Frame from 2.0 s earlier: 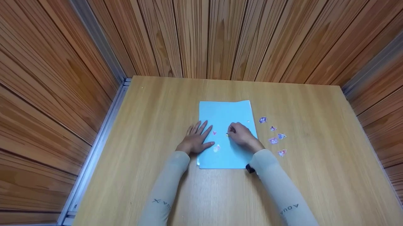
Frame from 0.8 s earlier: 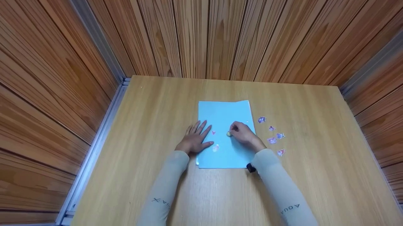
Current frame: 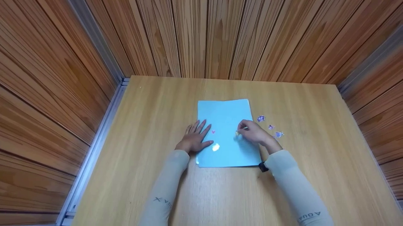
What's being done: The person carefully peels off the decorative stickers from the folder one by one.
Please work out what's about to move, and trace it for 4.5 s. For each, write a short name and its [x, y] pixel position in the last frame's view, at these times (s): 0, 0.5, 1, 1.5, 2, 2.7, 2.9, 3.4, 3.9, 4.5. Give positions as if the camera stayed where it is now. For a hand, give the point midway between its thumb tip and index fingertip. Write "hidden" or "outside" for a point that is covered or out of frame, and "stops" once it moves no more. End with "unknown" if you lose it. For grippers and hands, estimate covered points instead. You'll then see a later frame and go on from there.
small yellow sticker: [237, 134] [248, 140] [260, 152] [271, 169] [271, 170] [272, 169] [270, 169] [270, 169] [270, 169] hidden
right hand: [241, 131] [252, 138] [264, 150] [275, 167] [275, 170] [274, 166] [272, 161] [258, 149] [240, 139] [228, 137]

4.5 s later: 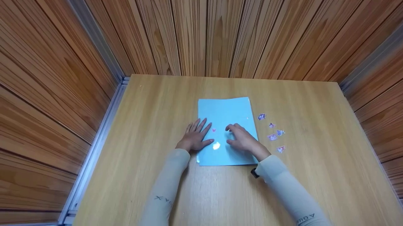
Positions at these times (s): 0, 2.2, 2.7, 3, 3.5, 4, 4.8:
right hand: [228, 135] [215, 128] [217, 129] unknown

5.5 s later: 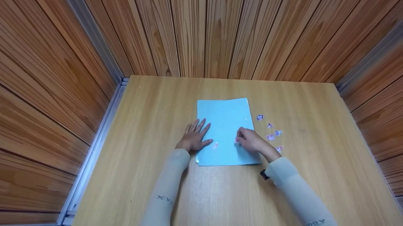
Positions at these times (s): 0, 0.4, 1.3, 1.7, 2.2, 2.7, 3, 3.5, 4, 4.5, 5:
small pink heart sticker: [237, 142] [249, 150] [250, 179] [250, 178] [249, 177] [249, 178] [249, 178] [249, 178] hidden hidden hidden
right hand: [240, 139] [251, 148] [252, 177] unknown

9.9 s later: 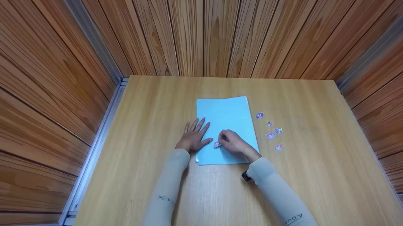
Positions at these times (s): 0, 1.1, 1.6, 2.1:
glossy pale pink character sticker: [217, 145] [220, 166] [223, 181] [223, 181]
right hand: [222, 141] [225, 163] [226, 179] [226, 177]

